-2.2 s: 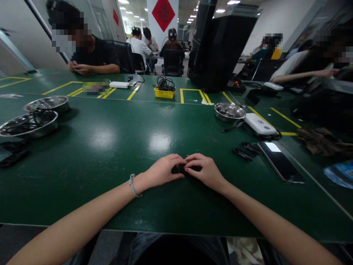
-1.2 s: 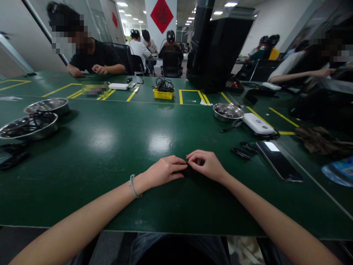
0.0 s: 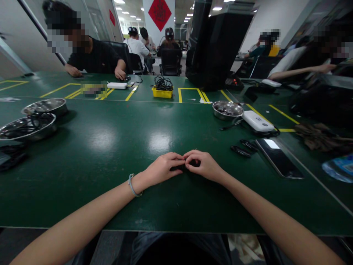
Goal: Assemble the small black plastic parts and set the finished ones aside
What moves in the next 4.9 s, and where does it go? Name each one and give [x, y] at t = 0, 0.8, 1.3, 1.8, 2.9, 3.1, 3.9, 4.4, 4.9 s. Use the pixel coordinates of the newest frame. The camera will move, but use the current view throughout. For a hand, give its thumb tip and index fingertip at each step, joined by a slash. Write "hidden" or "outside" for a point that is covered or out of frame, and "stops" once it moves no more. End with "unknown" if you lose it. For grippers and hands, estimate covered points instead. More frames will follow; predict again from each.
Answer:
right hand: [188, 166]/[187, 168] [187, 168]/[186, 170] [188, 168]/[186, 170] [194, 157]/[191, 158] [200, 156]/[200, 157] [195, 158]/[195, 159] [187, 164]/[186, 166] [188, 165]/[186, 167] [188, 169]/[185, 165]

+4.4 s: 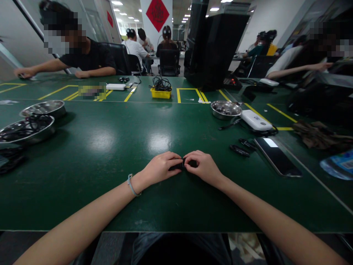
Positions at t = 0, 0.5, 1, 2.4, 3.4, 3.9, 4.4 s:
small black plastic part: [184, 163] [184, 164] [194, 161] [250, 157] stops
small black plastic part: [247, 144] [247, 144] [247, 144] [249, 144] [176, 157] [179, 154] [177, 153]
left hand: [180, 170]/[184, 164] [180, 169]/[183, 163] [190, 167]/[194, 161] [198, 178]/[205, 167] [173, 161]/[175, 153] [175, 155]/[178, 147] [171, 155]/[172, 146]
right hand: [187, 165]/[185, 167] [187, 169]/[184, 166] [199, 166]/[195, 164] [248, 148]/[248, 141] [181, 165]/[177, 153] [181, 163]/[178, 152] [186, 160]/[182, 156]

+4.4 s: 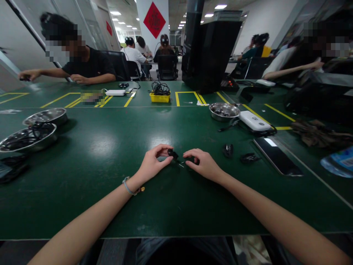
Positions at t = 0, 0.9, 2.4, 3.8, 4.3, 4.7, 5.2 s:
left hand: [172, 158]/[173, 150] [174, 163]/[177, 154] [178, 165]/[184, 157] stops
right hand: [187, 163]/[183, 159] [196, 163]/[195, 164] [180, 162]/[180, 163] [189, 169]/[188, 172] [193, 168]/[193, 169] [196, 163]/[199, 165] [195, 160]/[199, 164]

